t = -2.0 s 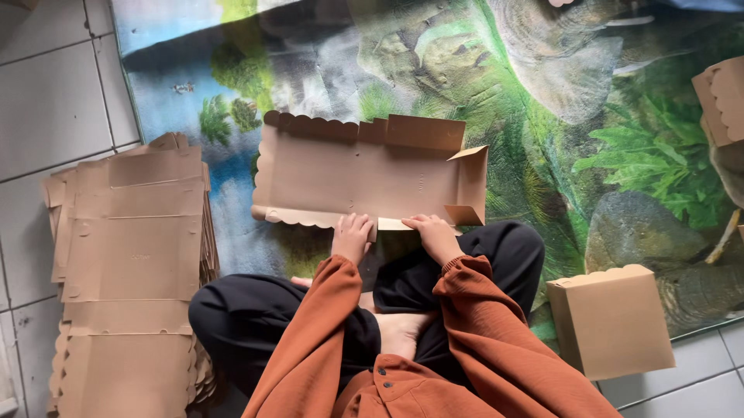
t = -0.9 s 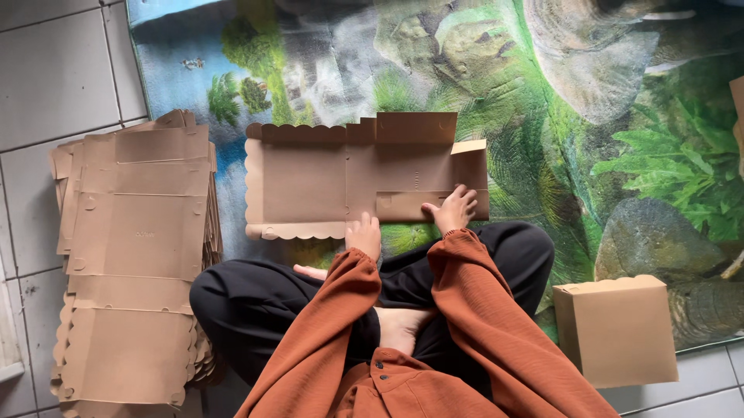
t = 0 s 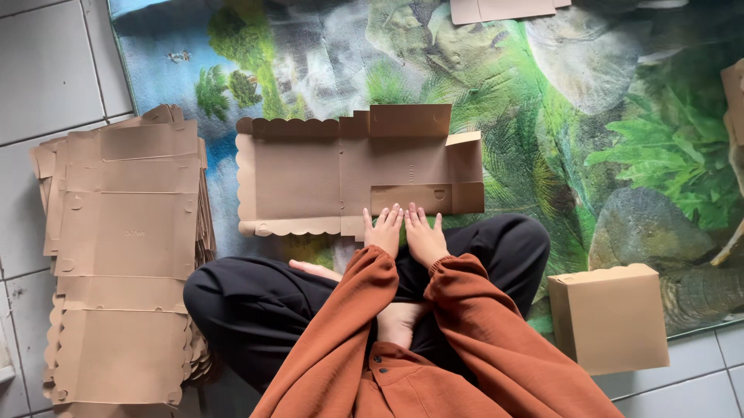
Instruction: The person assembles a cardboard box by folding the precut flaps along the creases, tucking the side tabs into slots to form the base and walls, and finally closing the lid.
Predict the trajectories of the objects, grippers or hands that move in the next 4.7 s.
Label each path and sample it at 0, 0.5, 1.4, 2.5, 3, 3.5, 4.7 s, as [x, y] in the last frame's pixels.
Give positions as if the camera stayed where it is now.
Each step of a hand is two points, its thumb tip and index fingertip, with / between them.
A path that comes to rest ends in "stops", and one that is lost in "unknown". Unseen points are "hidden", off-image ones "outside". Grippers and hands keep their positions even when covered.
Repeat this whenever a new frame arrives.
left hand: [393, 228]/[403, 211] [377, 232]/[392, 211] [334, 243]/[341, 230] [354, 236]/[355, 223] [355, 233]/[356, 223] [347, 230]/[346, 219] [374, 246]/[360, 222]
right hand: [418, 239]/[407, 214] [434, 214]/[438, 205] [419, 207]/[412, 182] [375, 243]/[379, 220] [373, 243]/[380, 234] [377, 256]/[365, 240] [375, 245]/[364, 220]

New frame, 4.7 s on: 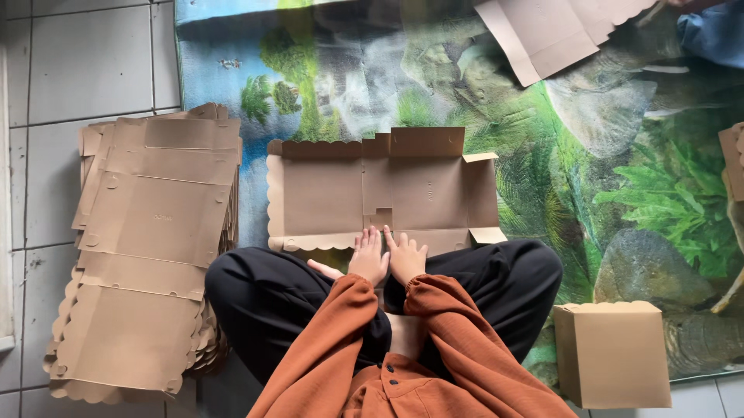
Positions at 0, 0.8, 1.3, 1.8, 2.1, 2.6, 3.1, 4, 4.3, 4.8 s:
brown cardboard box blank with scalloped lid: [379, 192] [379, 189] [383, 187] [425, 180] [425, 182] stops
left hand: [390, 256]/[378, 232] [356, 251]/[365, 245] [364, 255]/[375, 251] [351, 251]/[353, 231] [369, 258]/[359, 233] [363, 243]/[365, 246] [366, 232]/[360, 235] [388, 251]/[382, 228] [381, 257]/[367, 235] [359, 248]/[346, 226]
right hand: [393, 253]/[384, 228] [404, 259]/[396, 253] [402, 250]/[391, 229] [447, 230]/[445, 216] [438, 229]/[433, 222] [424, 239]/[413, 231] [422, 247]/[404, 240] [390, 254]/[391, 226] [400, 259]/[386, 231] [415, 256]/[401, 232]

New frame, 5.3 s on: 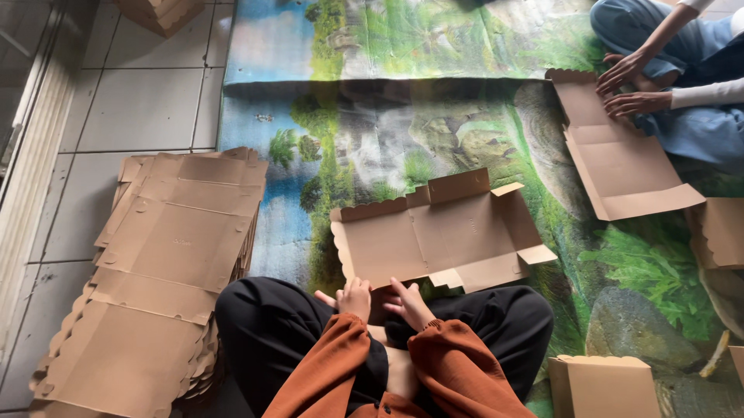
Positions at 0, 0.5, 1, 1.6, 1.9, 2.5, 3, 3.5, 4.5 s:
brown cardboard box blank with scalloped lid: [432, 235] [415, 193] [404, 194] [406, 194] [408, 195] [406, 195] [401, 192] [397, 198] [398, 198]
left hand: [367, 291]/[368, 292] [349, 272]/[340, 258] [347, 270]/[335, 265] [370, 288]/[377, 282] [379, 302]/[387, 282] [381, 306]/[388, 282] [374, 295]/[369, 278] [378, 283]/[377, 281] [400, 300]/[394, 275]
right hand: [391, 278]/[410, 281] [406, 263]/[417, 237] [465, 262]/[472, 252] [457, 276]/[461, 257] [442, 284]/[439, 275] [443, 280]/[441, 272] [434, 277]/[435, 265] [433, 277]/[431, 276] [419, 304]/[402, 275]

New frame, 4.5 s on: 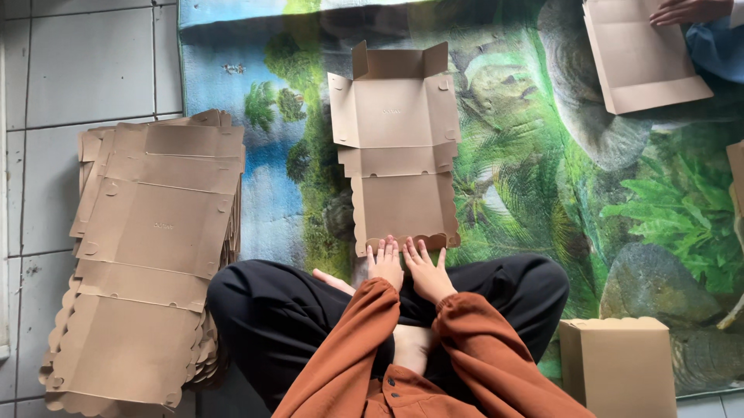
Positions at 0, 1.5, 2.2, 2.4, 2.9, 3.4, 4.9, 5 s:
brown cardboard box blank with scalloped lid: [396, 160] [395, 161] [398, 169] [395, 167] [357, 206] [356, 199] [373, 199] [373, 198]
left hand: [404, 270]/[396, 244] [361, 255]/[360, 258] [392, 277]/[387, 277] [392, 271]/[388, 274] [375, 259]/[379, 263] [376, 256]/[382, 254] [414, 254]/[419, 235] [412, 253]/[419, 235]
right hand: [423, 278]/[405, 248] [443, 254]/[444, 245] [411, 271]/[426, 259] [422, 266]/[437, 251] [457, 244]/[466, 224] [421, 251]/[419, 251] [437, 254]/[427, 236] [445, 252]/[436, 235]

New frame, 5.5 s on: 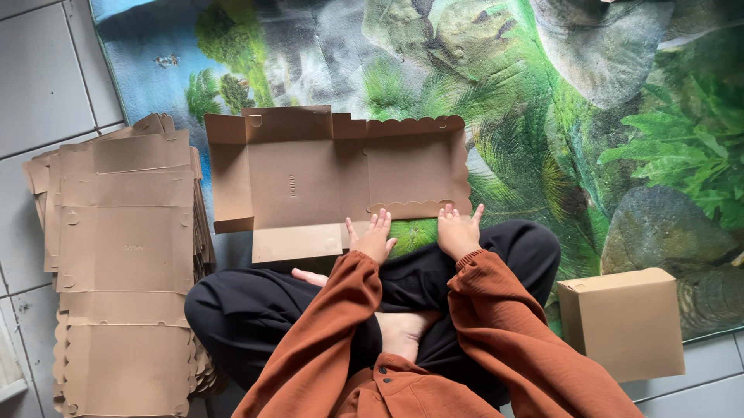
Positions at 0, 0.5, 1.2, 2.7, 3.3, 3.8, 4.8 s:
brown cardboard box blank with scalloped lid: [345, 181] [345, 182] [342, 181] [343, 180] [396, 180] [394, 184] [400, 175]
left hand: [395, 239]/[389, 214] [395, 231]/[389, 213] [295, 250]/[301, 239] [317, 249]/[313, 229] [340, 254]/[336, 235] [309, 250]/[298, 230] [312, 251]/[299, 241]
right hand: [451, 227]/[444, 209] [447, 231]/[443, 209] [368, 226]/[366, 213] [362, 231]/[345, 217] [412, 233]/[405, 227] [375, 254]/[364, 245] [356, 221]/[351, 197]

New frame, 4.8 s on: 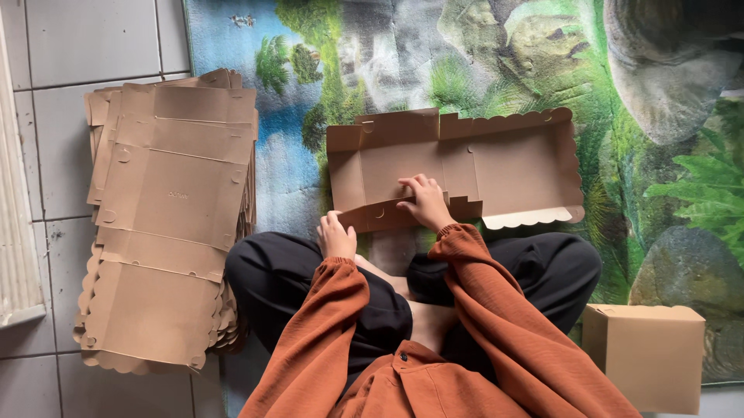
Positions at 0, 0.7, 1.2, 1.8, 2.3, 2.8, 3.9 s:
brown cardboard box blank with scalloped lid: [452, 171] [453, 172] [466, 178] [443, 167] [401, 159] [409, 142] [407, 140]
left hand: [351, 230]/[340, 217] [352, 212]/[343, 213] [357, 228]/[360, 226] [384, 256]/[379, 270] [443, 302]/[439, 290] [356, 237]/[347, 227] [360, 238]/[355, 228]
right hand: [400, 207]/[399, 183] [405, 219]/[412, 195] [425, 234]/[433, 236] [440, 239]/[460, 215] [455, 215]/[457, 206] [471, 212]/[477, 210] [470, 228]/[472, 213]

